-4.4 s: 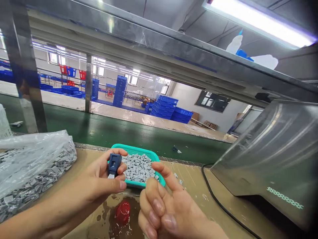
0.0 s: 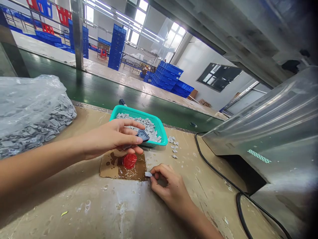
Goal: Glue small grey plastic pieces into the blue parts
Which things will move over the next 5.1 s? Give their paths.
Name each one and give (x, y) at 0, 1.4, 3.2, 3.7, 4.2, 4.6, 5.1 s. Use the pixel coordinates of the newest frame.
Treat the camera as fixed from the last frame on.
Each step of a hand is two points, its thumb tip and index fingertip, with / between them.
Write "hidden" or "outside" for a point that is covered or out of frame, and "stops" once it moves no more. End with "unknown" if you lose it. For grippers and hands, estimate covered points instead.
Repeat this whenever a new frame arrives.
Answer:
blue plastic part with grey tip: (143, 135) (132, 150) hidden outside stops
blue plastic part with grey tip: (122, 103) (122, 103) (122, 103) (133, 115) (140, 142) (138, 145) (135, 136)
small grey plastic piece: (148, 174) (144, 146) hidden hidden hidden hidden hidden
small grey plastic piece: hidden hidden hidden (154, 128) (157, 152) (156, 158) (159, 162)
left hand: (144, 139)/(146, 129) (153, 124)/(146, 155) (91, 85)/(87, 85) (147, 116)/(144, 117) (161, 161)/(154, 154) (162, 170)/(152, 160) (140, 149)/(150, 139)
right hand: (154, 176)/(150, 177) (152, 144)/(147, 147) (151, 131)/(147, 131) (158, 127)/(156, 128) (165, 151)/(161, 156) (165, 160)/(157, 158) (167, 165)/(161, 168)

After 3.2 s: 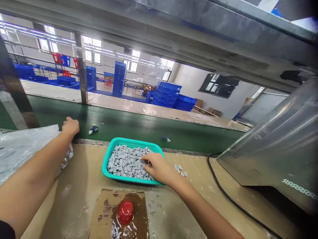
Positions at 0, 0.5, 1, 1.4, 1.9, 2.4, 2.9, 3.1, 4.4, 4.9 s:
blue plastic part with grey tip: (93, 130) (115, 166) (118, 202) (116, 208) (116, 198) (128, 203) (125, 197) (124, 208) outside (87, 130)
blue plastic part with grey tip: (165, 139) (165, 139) (165, 139) (165, 139) (165, 139) (165, 139) (165, 139) (165, 139) (165, 139) (136, 139)
small grey plastic piece: hidden (143, 174) (138, 220) (135, 234) (151, 224) (145, 233) (149, 219) (147, 220) hidden hidden
left hand: (89, 123)/(85, 124) (132, 164)/(130, 162) (145, 234)/(138, 220) outside/(137, 229) (124, 210)/(136, 193) (132, 203)/(131, 179) (132, 195)/(140, 172) (131, 187)/(140, 170) (141, 218)/(142, 223) (107, 121)/(112, 120)
right hand: (149, 166)/(144, 167) (147, 173)/(144, 174) (149, 219)/(142, 230) (148, 234)/(134, 238) (162, 228)/(153, 235) (153, 232)/outside (157, 224)/(150, 232) (156, 218)/(150, 225) (146, 224)/(129, 229) (152, 164)/(146, 159)

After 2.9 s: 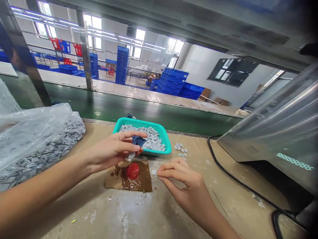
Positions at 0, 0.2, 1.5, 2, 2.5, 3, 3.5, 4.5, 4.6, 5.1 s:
blue plastic part with grey tip: (138, 141) (138, 147) (133, 170) (106, 91) (79, 113) stops
blue plastic part with grey tip: (131, 117) (131, 117) (131, 117) (121, 116) (113, 115) (106, 114) (119, 124) (131, 149) (132, 157) (136, 146)
small grey plastic piece: hidden hidden hidden hidden hidden hidden hidden hidden (145, 175) (151, 186)
left hand: (141, 150)/(147, 136) (140, 145)/(147, 136) (150, 160)/(149, 166) (115, 100)/(120, 100) unknown
right hand: (161, 176)/(154, 180) (160, 171)/(155, 175) (153, 165)/(140, 168) (156, 139)/(151, 135) (150, 141)/(152, 142) (148, 141)/(148, 140) (148, 136)/(149, 137) (155, 167)/(144, 174) (156, 175)/(145, 182) (159, 186)/(153, 192)

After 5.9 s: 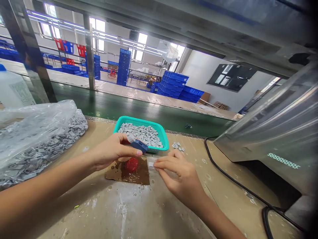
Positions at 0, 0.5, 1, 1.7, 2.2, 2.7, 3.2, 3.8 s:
blue plastic part with grey tip: (139, 145) (138, 152) (138, 149) (129, 126) (126, 121) (118, 100) (113, 101) (107, 101)
blue plastic part with grey tip: (188, 127) (188, 127) (188, 127) (188, 127) (188, 127) (188, 127) (188, 127) (174, 82)
small grey plastic piece: (151, 164) (147, 153) (143, 148) hidden hidden hidden hidden hidden
left hand: (144, 154)/(143, 148) (143, 160)/(140, 153) (146, 157)/(142, 155) (138, 126)/(136, 130) (128, 117)/(133, 122) (121, 95)/(122, 105) (124, 105)/(121, 101) (153, 108)/(150, 110)
right hand: (158, 165)/(152, 170) (155, 155)/(152, 156) (151, 153)/(145, 153) (143, 145)/(131, 130) (155, 133)/(148, 120) (157, 140)/(148, 139) (158, 137)/(152, 137) (159, 134)/(154, 131)

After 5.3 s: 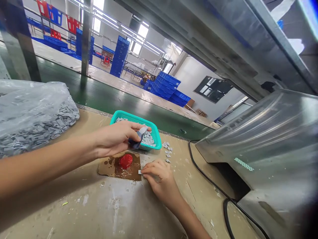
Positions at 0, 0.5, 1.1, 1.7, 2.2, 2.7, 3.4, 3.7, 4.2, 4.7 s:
blue plastic part with grey tip: (139, 136) (160, 142) (148, 140) (146, 146) (147, 126) (128, 106) (107, 105) (102, 105) stops
blue plastic part with grey tip: (183, 131) (183, 131) (183, 131) (183, 131) (183, 131) (183, 131) (183, 131) (196, 120) (219, 95) (141, 116)
small grey plastic piece: (140, 172) (140, 172) (148, 159) (150, 146) hidden hidden hidden hidden hidden hidden
small grey plastic piece: hidden hidden hidden hidden hidden hidden hidden hidden (159, 123) (152, 140)
left hand: (143, 139)/(155, 130) (160, 152)/(164, 140) (149, 151)/(139, 142) (150, 157)/(139, 147) (137, 122)/(143, 123) (124, 104)/(131, 103) (130, 107)/(130, 100) (160, 120)/(159, 119) (157, 118)/(150, 118) (150, 133)/(145, 127)
right hand: (146, 174)/(142, 175) (145, 171)/(140, 176) (153, 161)/(148, 163) (155, 151)/(150, 150) (149, 150)/(152, 128) (144, 138)/(139, 136) (152, 136)/(143, 132) (154, 135)/(148, 131) (161, 124)/(162, 126) (154, 134)/(149, 137)

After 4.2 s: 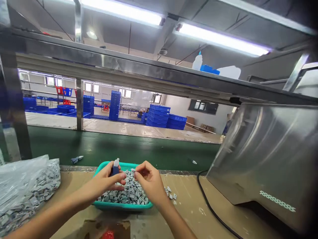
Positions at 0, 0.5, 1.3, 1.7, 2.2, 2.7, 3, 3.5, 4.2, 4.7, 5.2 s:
blue plastic part with grey tip: (115, 169) (64, 195) (75, 190) (90, 189) (99, 191) (98, 181) (100, 168) (86, 161) (75, 155) stops
blue plastic part with grey tip: (193, 161) (193, 161) (193, 161) (193, 161) (193, 161) (193, 161) (193, 161) (193, 161) (138, 160) (121, 176) (133, 179)
small grey plastic piece: (133, 171) (129, 196) outside outside (118, 188) hidden hidden hidden hidden hidden hidden
small grey plastic piece: hidden hidden hidden hidden hidden hidden hidden hidden hidden (119, 178) (122, 212)
left hand: (127, 168)/(123, 168) (112, 195)/(108, 187) (108, 177)/(112, 172) (112, 193)/(115, 181) (116, 199)/(119, 186) (114, 175)/(120, 176) (107, 163)/(113, 163) (100, 156)/(98, 149) (148, 157)/(147, 155) (123, 180)/(119, 182) (128, 208)/(121, 211)
right hand: (136, 172)/(137, 173) (116, 195)/(109, 202) outside outside (121, 191)/(118, 187) (114, 204)/(111, 176) (121, 189)/(129, 159) (133, 189)/(124, 191) (132, 186)/(128, 182) (118, 180)/(125, 178) (131, 211)/(121, 219)

